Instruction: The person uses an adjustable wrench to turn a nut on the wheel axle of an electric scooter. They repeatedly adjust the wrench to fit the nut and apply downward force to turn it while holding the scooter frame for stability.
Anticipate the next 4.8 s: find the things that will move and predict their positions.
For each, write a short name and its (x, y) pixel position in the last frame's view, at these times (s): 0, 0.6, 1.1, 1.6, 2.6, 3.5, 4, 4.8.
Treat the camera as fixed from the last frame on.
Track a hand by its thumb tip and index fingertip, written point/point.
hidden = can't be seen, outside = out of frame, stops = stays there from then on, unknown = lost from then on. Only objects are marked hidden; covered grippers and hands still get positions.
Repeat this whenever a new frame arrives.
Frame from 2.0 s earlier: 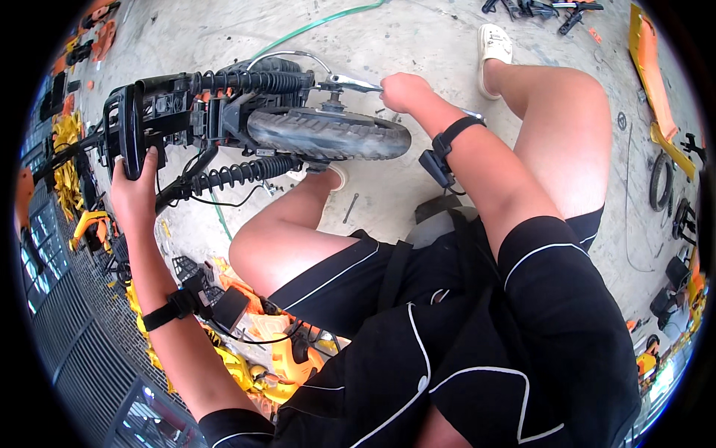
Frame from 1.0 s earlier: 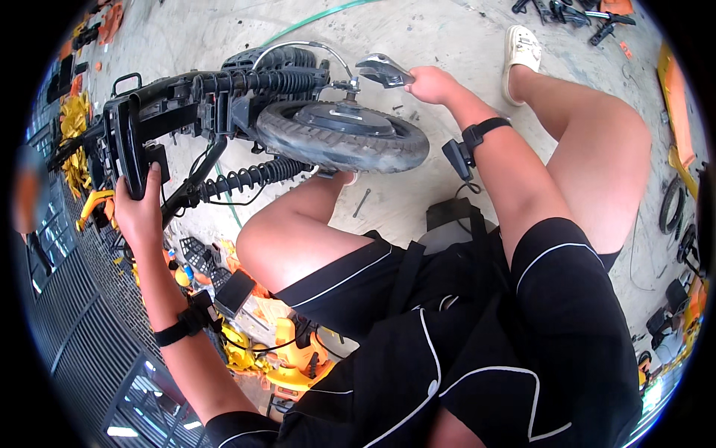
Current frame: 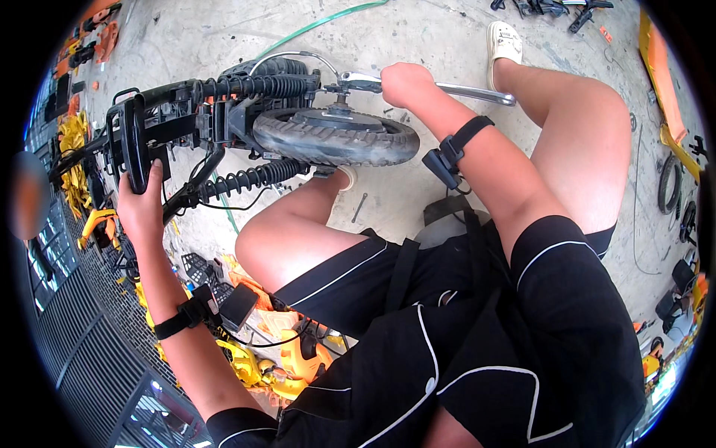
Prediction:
silver adjustable wrench: (420, 87) (383, 85) (382, 89) (421, 88) (412, 88) (355, 86) (370, 80) (430, 100)
left hand: (156, 162)/(141, 175) (154, 166)/(126, 180) (154, 169)/(135, 181) (157, 160)/(137, 171) (159, 161)/(138, 174) (153, 173)/(141, 181) (153, 172)/(138, 180) (150, 176)/(139, 186)
right hand: (396, 92)/(393, 89) (402, 90)/(393, 89) (399, 94)/(392, 94) (398, 87)/(396, 86) (372, 89)/(367, 87) (378, 95)/(367, 94) (387, 91)/(381, 90) (438, 116)/(441, 118)

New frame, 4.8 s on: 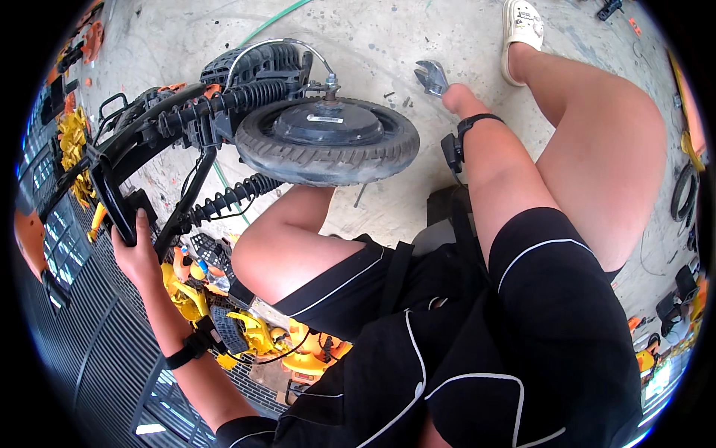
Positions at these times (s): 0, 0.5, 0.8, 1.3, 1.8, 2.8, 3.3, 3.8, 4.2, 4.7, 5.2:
silver adjustable wrench: (436, 83) (429, 60) (430, 58) stops
right hand: (446, 99)/(450, 101) (435, 73)/(438, 74) (436, 73)/(439, 71) (334, 59)/(357, 64) (356, 78)/(388, 71) (427, 78)/(440, 79) (339, 77)/(369, 67) (335, 71)/(365, 66) (416, 77)/(434, 75) (313, 73)/(344, 59) (331, 63)/(353, 69)

